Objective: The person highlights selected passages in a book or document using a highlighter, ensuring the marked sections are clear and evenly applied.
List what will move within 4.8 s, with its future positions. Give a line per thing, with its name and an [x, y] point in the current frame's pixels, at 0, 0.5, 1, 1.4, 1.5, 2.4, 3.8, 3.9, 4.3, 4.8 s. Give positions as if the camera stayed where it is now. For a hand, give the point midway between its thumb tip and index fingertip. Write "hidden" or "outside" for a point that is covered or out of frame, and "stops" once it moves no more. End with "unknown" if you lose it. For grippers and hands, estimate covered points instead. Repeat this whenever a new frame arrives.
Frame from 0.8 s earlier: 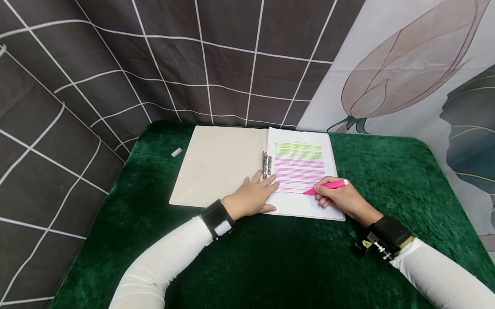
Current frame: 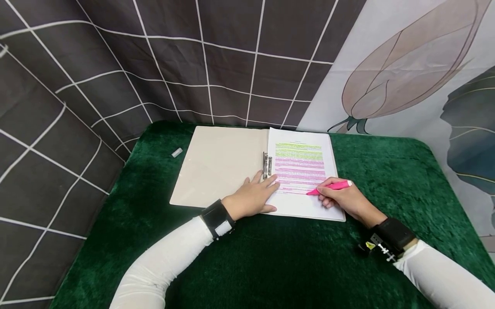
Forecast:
pink highlighter: [331, 188] [334, 189] [336, 188] [337, 188] [338, 188] [342, 189] [350, 190] [351, 190] stops
right hand: [321, 191] [325, 191] [327, 191] [329, 190] [329, 190] [333, 191] [340, 192] stops

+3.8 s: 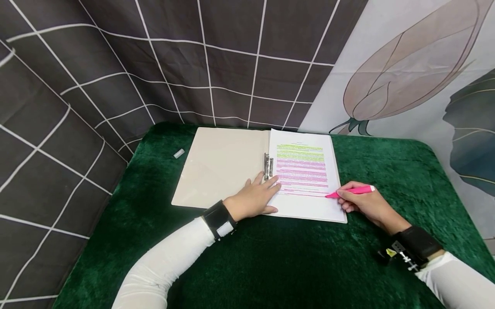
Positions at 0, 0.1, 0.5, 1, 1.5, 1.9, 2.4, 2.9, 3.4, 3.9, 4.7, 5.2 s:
pink highlighter: [352, 191] [353, 191] [354, 192] [356, 192] [359, 186] [338, 177] [317, 176] [301, 186] stops
right hand: [341, 193] [342, 193] [344, 194] [344, 194] [347, 186] [328, 176] [308, 175] [292, 188] stops

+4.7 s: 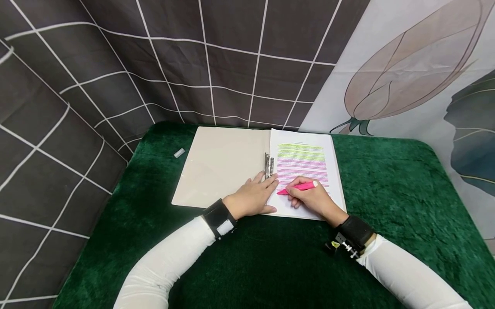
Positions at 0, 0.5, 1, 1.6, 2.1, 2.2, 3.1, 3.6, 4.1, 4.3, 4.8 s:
pink highlighter: [299, 187] [301, 187] [302, 187] [305, 188] [308, 188] [309, 188] [312, 189] [313, 190] [365, 166] [381, 164] [381, 171]
right hand: [290, 190] [292, 190] [294, 191] [297, 190] [299, 191] [300, 191] [303, 191] [305, 191] [356, 162] [375, 159] [380, 165]

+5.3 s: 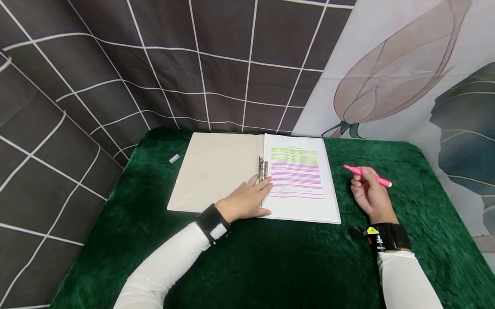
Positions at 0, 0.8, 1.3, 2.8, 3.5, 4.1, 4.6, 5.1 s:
highlighted sheet of paper: [297, 175] [297, 175] [297, 175] [297, 176] [296, 174] [297, 173] [298, 163] [292, 162]
left hand: [276, 199] [298, 200] [330, 220] [318, 216] [317, 217] [322, 201] [308, 173] [286, 161]

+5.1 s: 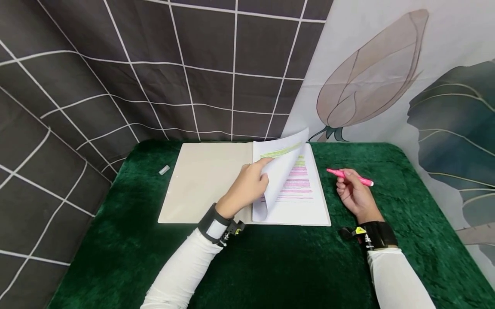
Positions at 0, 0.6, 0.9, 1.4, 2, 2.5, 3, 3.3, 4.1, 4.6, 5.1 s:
highlighted sheet of paper: [280, 167] [262, 170] [281, 175] [286, 179] [286, 179] [286, 179] [285, 178] [285, 179] [286, 172] [275, 170] [267, 171]
left hand: [273, 165] [237, 176] [244, 176] [281, 195] [315, 212] [313, 215] [312, 214] [316, 211] [307, 186] [279, 194] [264, 199]

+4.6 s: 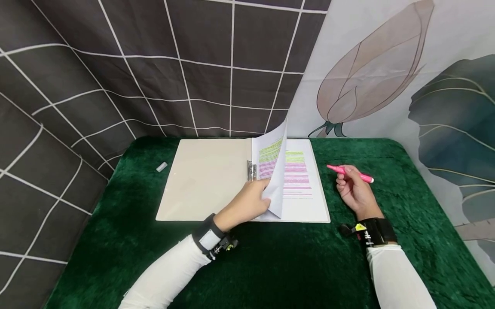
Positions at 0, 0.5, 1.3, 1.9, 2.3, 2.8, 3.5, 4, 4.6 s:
highlighted sheet of paper: [274, 167] [266, 168] [238, 165] [229, 171] [229, 176] [230, 177] [231, 171] [228, 176] [228, 176]
left hand: [279, 191] [263, 196] [226, 197] [204, 196] [208, 199] [209, 206] [267, 188] [259, 185] [248, 190]

